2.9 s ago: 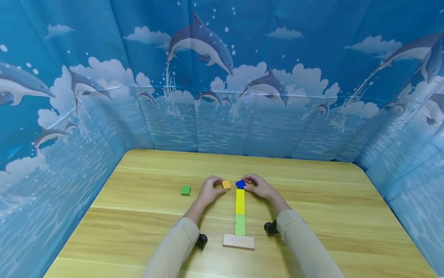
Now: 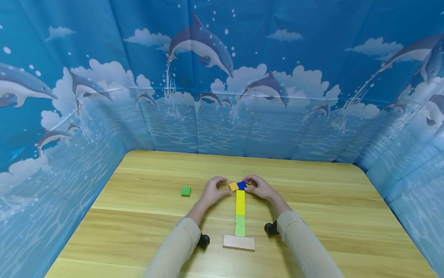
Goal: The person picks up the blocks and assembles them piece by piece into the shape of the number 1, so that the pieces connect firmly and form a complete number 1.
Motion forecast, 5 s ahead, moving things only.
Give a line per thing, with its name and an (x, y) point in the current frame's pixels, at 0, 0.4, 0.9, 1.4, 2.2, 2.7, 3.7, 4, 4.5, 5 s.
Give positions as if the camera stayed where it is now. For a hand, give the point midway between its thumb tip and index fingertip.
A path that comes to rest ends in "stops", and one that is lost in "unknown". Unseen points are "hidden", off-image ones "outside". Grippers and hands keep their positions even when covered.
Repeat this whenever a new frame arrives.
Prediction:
green square block: (186, 192) (186, 192) (186, 192) (186, 192) (186, 192) (186, 192) (187, 190) (187, 189) (190, 187) (202, 186)
left hand: (237, 186) (230, 181) (218, 182) (203, 184) (192, 187) (192, 188) (192, 190) (192, 189) (196, 187) (207, 187)

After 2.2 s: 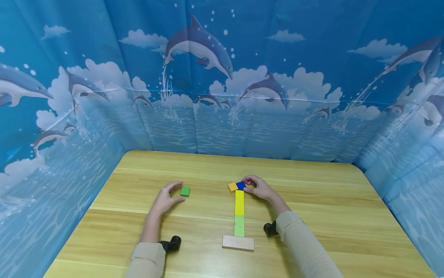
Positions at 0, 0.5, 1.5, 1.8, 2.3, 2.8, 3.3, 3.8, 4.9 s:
green square block: (185, 192) (185, 192) (185, 193) (185, 192) (189, 189) (200, 189) (211, 190) (220, 192) (226, 193)
left hand: (191, 190) (190, 191) (191, 193) (191, 192) (194, 190) (205, 190) (216, 191) (225, 193) (231, 195)

